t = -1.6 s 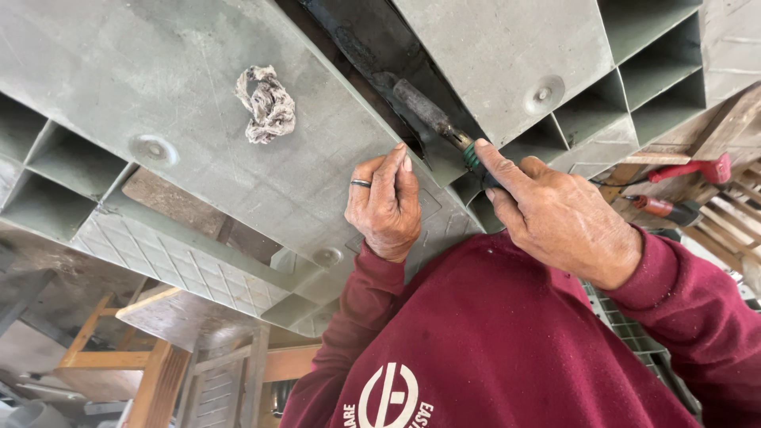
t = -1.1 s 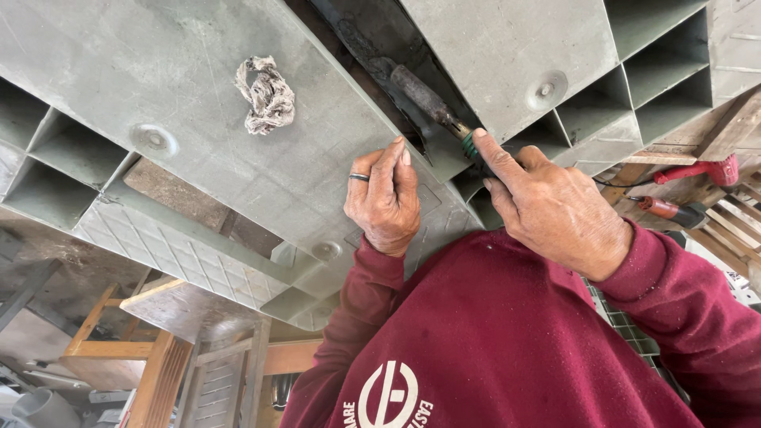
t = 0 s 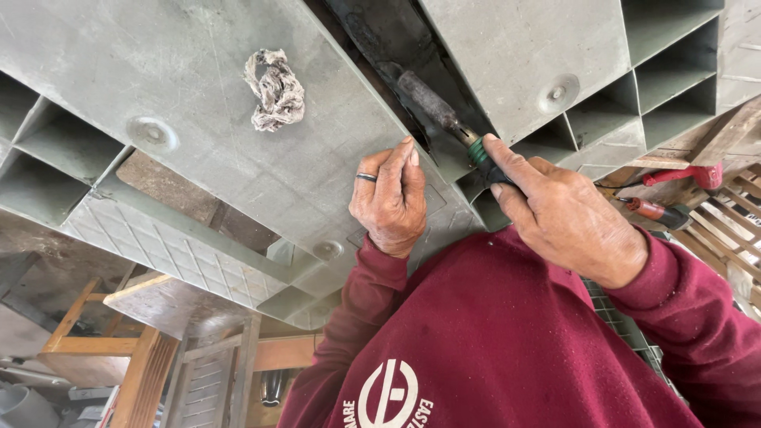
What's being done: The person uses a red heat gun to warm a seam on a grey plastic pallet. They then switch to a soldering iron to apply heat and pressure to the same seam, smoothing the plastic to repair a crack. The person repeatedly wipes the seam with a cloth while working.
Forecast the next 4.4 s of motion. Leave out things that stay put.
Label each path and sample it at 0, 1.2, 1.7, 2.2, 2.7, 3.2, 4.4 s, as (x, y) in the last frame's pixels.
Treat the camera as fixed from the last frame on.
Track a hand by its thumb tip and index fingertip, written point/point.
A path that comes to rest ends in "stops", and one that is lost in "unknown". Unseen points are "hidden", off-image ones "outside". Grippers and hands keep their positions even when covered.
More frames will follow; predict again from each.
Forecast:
soldering iron with green and black handle: (478, 151) (482, 157) (480, 158) (494, 155) (497, 154) (492, 152) (482, 146)
right hand: (500, 192)/(494, 133) (502, 194)/(497, 138) (506, 194)/(499, 141) (517, 190)/(509, 136) (517, 190)/(510, 131) (509, 196)/(505, 134) (502, 192)/(501, 133)

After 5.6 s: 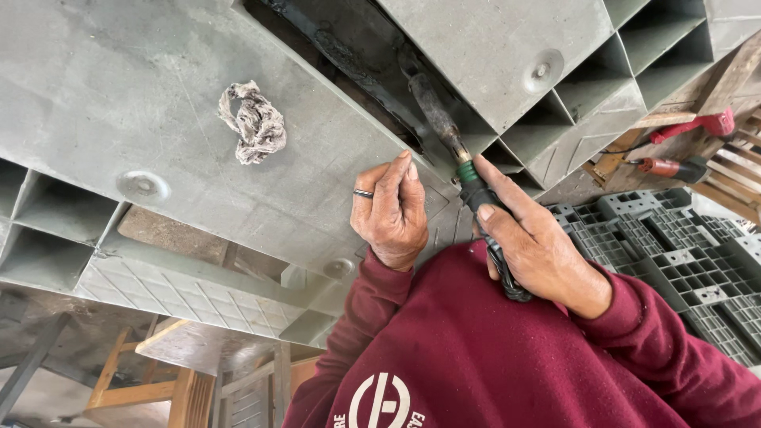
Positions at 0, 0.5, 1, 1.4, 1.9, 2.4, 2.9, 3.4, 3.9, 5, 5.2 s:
soldering iron with green and black handle: (467, 171) (466, 155) (471, 150) (471, 151) (469, 156) (471, 156) (466, 157) (470, 156) (467, 153) stops
right hand: (483, 215)/(479, 161) (488, 193)/(480, 144) (490, 186)/(487, 140) (490, 184)/(481, 146) (491, 186)/(470, 160) (491, 184)/(470, 160) (476, 195)/(469, 182) (481, 192)/(468, 172) (479, 191)/(470, 165) (471, 191)/(458, 177) (476, 190)/(459, 172)

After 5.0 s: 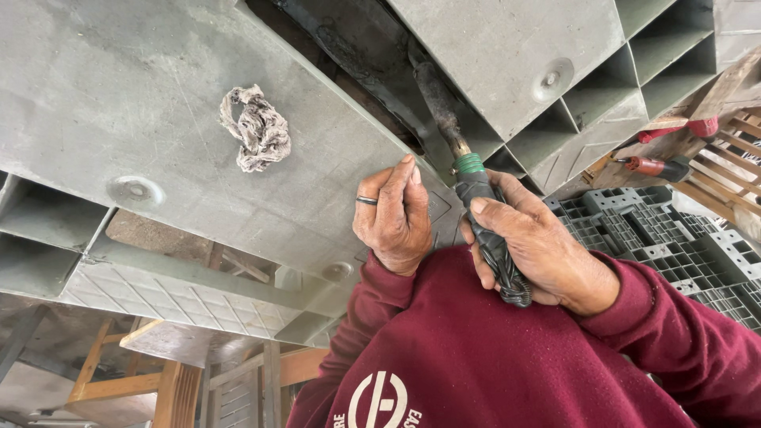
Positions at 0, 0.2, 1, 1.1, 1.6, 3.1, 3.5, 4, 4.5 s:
soldering iron with green and black handle: (468, 164) (474, 163) (463, 171) (461, 173) (463, 167) (489, 163) (492, 159) (512, 174) (512, 167)
left hand: (415, 167)/(409, 157) (415, 168)/(409, 157) (416, 166)/(408, 156) (415, 166)/(407, 156) (414, 167)/(408, 155) (414, 167)/(407, 157) (414, 168)/(408, 158) (401, 180)/(396, 171) (400, 181)/(395, 173)
right hand: (482, 201)/(465, 183) (488, 200)/(468, 178) (478, 207)/(460, 186) (476, 208)/(459, 187) (475, 203)/(461, 180) (506, 202)/(499, 164) (508, 197)/(500, 165) (527, 219)/(519, 176) (535, 211)/(525, 151)

